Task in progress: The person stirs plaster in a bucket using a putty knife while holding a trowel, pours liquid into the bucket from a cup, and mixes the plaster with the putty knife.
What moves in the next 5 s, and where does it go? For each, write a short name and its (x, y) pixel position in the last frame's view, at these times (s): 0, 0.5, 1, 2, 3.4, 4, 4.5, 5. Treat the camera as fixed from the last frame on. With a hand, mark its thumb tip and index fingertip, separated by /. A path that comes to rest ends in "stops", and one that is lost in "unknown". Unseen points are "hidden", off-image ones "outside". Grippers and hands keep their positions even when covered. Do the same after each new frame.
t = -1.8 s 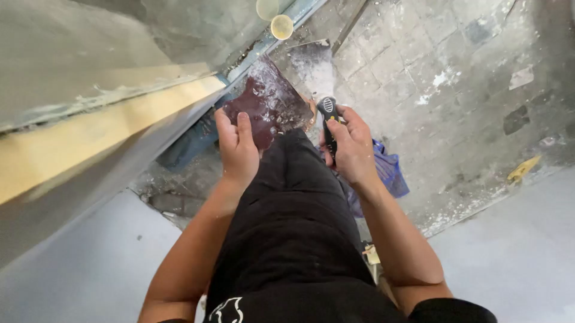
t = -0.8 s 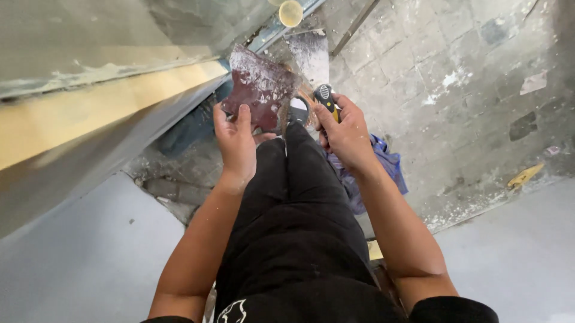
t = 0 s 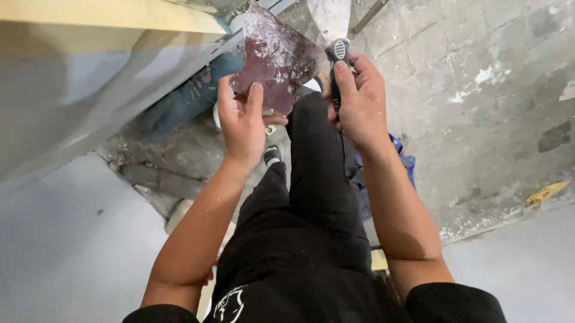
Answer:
maroon flat trowel: (275, 59) (233, 119) (198, 175) (186, 173) (225, 107) stops
putty knife with black and yellow handle: (336, 39) (233, 165) (191, 202) (202, 153) (199, 116) (216, 156) (244, 131) (248, 118)
white plaster bucket: (218, 117) (218, 117) (218, 117) (218, 117) (192, 112) (199, 159) (235, 103) (241, 105)
left hand: (257, 84)/(251, 75) (189, 180)/(188, 164) (166, 210)/(166, 199) (177, 182)/(179, 181) (192, 127)/(187, 127) (193, 189)/(191, 184) (218, 137)/(217, 131) (209, 132)/(195, 129)
right hand: (340, 62)/(331, 64) (242, 183)/(239, 180) (205, 220)/(201, 213) (206, 164)/(212, 158) (201, 123)/(205, 121) (221, 169)/(225, 161) (248, 146)/(255, 137) (250, 131)/(257, 123)

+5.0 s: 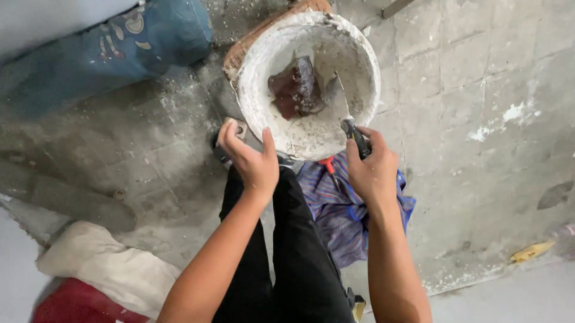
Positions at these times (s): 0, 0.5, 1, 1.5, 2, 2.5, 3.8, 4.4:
maroon flat trowel: (296, 88) (309, 86) (296, 65) (287, 55) (284, 53) (285, 50) (285, 62) (299, 55)
putty knife with black and yellow handle: (347, 117) (354, 113) (351, 100) (329, 90) (309, 102) (307, 125) (303, 133) (318, 126)
white plaster bucket: (307, 86) (307, 86) (307, 86) (322, 91) (317, 89) (322, 83) (321, 93) (326, 92)
left hand: (267, 128)/(242, 119) (291, 93)/(286, 72) (285, 94)/(287, 88) (269, 74)/(267, 60) (268, 72)/(265, 66) (269, 69)/(267, 64) (270, 78)/(268, 71) (279, 76)/(279, 65)
right hand: (351, 140)/(361, 128) (357, 139)/(366, 127) (356, 125)/(370, 113) (334, 119)/(338, 98) (316, 126)/(318, 114) (321, 144)/(318, 129) (313, 147)/(312, 137) (329, 150)/(328, 135)

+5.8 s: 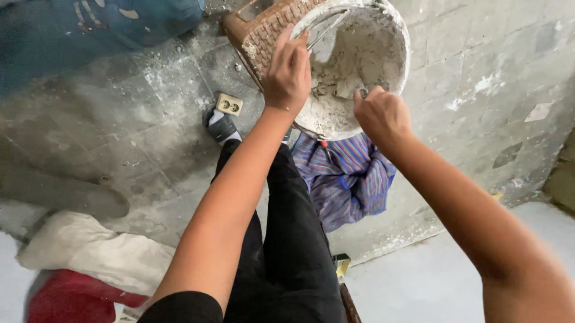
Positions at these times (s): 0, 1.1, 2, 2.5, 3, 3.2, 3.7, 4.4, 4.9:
maroon flat trowel: (323, 30) (323, 28) (326, 32) (321, 42) (326, 44) (325, 36) (328, 22) (318, 49) (317, 49)
putty knife with black and yellow handle: (359, 92) (358, 84) (342, 59) (366, 77) (370, 88) (359, 84) (367, 71) (357, 94) (356, 95)
white plaster bucket: (345, 67) (341, 63) (350, 64) (342, 74) (345, 74) (345, 67) (351, 55) (338, 81) (337, 84)
left hand: (305, 52)/(307, 43) (308, 49)/(304, 45) (301, 52)/(303, 45) (302, 54)/(305, 47) (302, 61)/(305, 54) (301, 55)/(304, 48) (299, 49)/(303, 33) (295, 65)/(298, 61) (294, 66)/(295, 64)
right hand: (365, 103)/(366, 97) (371, 96)/(374, 100) (350, 84)/(349, 86) (371, 96)/(369, 96) (374, 97)/(376, 102) (364, 95)/(367, 101) (372, 91)/(374, 92) (365, 111)/(365, 114) (364, 112)/(369, 107)

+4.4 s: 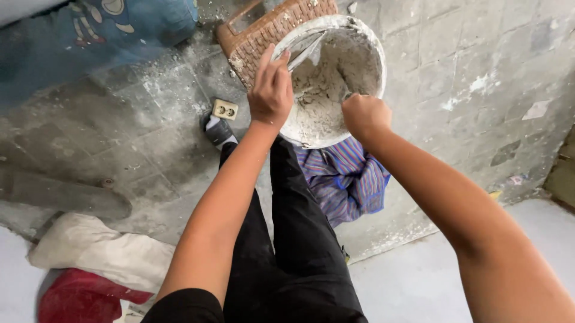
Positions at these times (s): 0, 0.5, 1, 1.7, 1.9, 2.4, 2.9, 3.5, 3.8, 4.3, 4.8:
maroon flat trowel: (305, 50) (304, 50) (301, 52) (304, 45) (301, 51) (301, 44) (304, 48) (304, 42) (302, 37) (302, 43) (301, 43)
putty knife with black and yellow handle: (348, 92) (347, 93) (347, 92) (348, 85) (337, 96) (339, 97) (335, 102) (339, 108) (328, 101) stops
white plaster bucket: (325, 81) (325, 83) (324, 86) (326, 76) (325, 82) (326, 71) (328, 78) (331, 74) (330, 68) (332, 75) (330, 79)
left hand: (284, 66)/(286, 62) (283, 67)/(284, 66) (281, 70)/(283, 65) (283, 66)/(284, 56) (284, 65)/(284, 52) (281, 66)/(282, 56) (283, 63)/(286, 52) (287, 59)/(289, 48) (285, 56)/(285, 48) stops
right hand: (355, 109)/(356, 112) (354, 109)/(359, 105) (353, 107)/(357, 101) (353, 100)/(354, 103) (345, 106)/(347, 108) (345, 106)/(353, 107) (339, 114)/(340, 115) (340, 109)/(349, 113) (327, 110)/(339, 116) (329, 112)/(340, 115) (331, 110)/(347, 112)

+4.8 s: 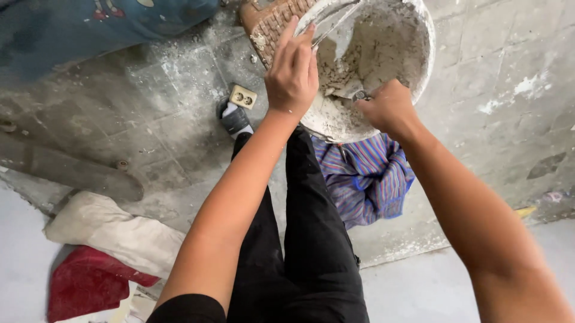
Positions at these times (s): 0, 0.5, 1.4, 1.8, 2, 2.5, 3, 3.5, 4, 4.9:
maroon flat trowel: (332, 22) (331, 23) (336, 22) (335, 21) (339, 13) (340, 20) (333, 16) (334, 19) (348, 18) (345, 17)
putty knife with black and yellow handle: (354, 93) (346, 96) (346, 101) (341, 97) (343, 95) (346, 93) (349, 88) (351, 91) (339, 95) (334, 93)
white plaster bucket: (361, 66) (358, 62) (361, 59) (360, 59) (366, 53) (367, 57) (366, 54) (366, 59) stops
left hand: (310, 45)/(310, 30) (311, 46)/(311, 35) (313, 45)/(314, 32) (310, 47)/(312, 34) (316, 44)/(318, 28) (314, 46)/(318, 31) (310, 45)/(313, 32) (310, 47)/(312, 32) (321, 39)/(323, 27) (317, 38)/(324, 22)
right hand: (357, 102)/(374, 106) (350, 109)/(365, 109) (351, 115)/(364, 119) (346, 110)/(359, 118) (342, 105)/(356, 118) (345, 106)/(365, 110) (368, 100)/(375, 95) (349, 94)/(368, 111) (335, 100)/(352, 111) (334, 91)/(343, 116)

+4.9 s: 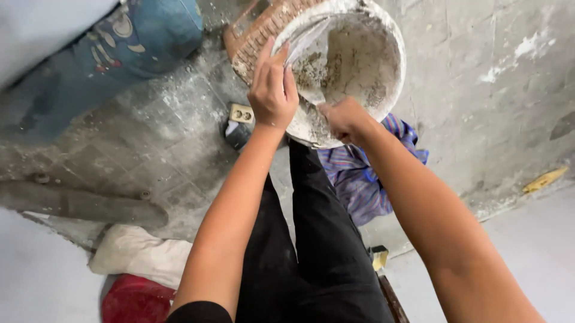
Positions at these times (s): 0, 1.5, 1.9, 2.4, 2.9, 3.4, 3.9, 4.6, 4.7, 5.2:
maroon flat trowel: (305, 39) (308, 39) (306, 36) (295, 34) (296, 43) (294, 50) (292, 37) (288, 48) stops
putty knife with black and yellow handle: (319, 102) (325, 99) (328, 92) (332, 88) (332, 85) (337, 85) (324, 79) (328, 69) (328, 66) (326, 63)
white plaster bucket: (336, 72) (340, 71) (339, 68) (338, 59) (345, 66) (337, 74) (336, 63) (336, 65) (339, 62) (336, 68)
left hand: (286, 61)/(287, 47) (289, 61)/(289, 55) (287, 65)/(286, 53) (279, 61)/(277, 54) (280, 62)/(274, 58) (276, 67)/(270, 55) (278, 65)/(271, 52) (279, 60)/(271, 50) (279, 57)/(272, 49) (275, 65)/(270, 64)
right hand: (318, 101)/(332, 123) (327, 113)/(343, 113) (330, 109)/(349, 103) (333, 99)/(353, 98) (341, 96)/(343, 95) (330, 84)/(343, 82) (327, 84)/(333, 86) (329, 66)/(348, 76) (332, 72)/(339, 84) (335, 77)/(341, 74)

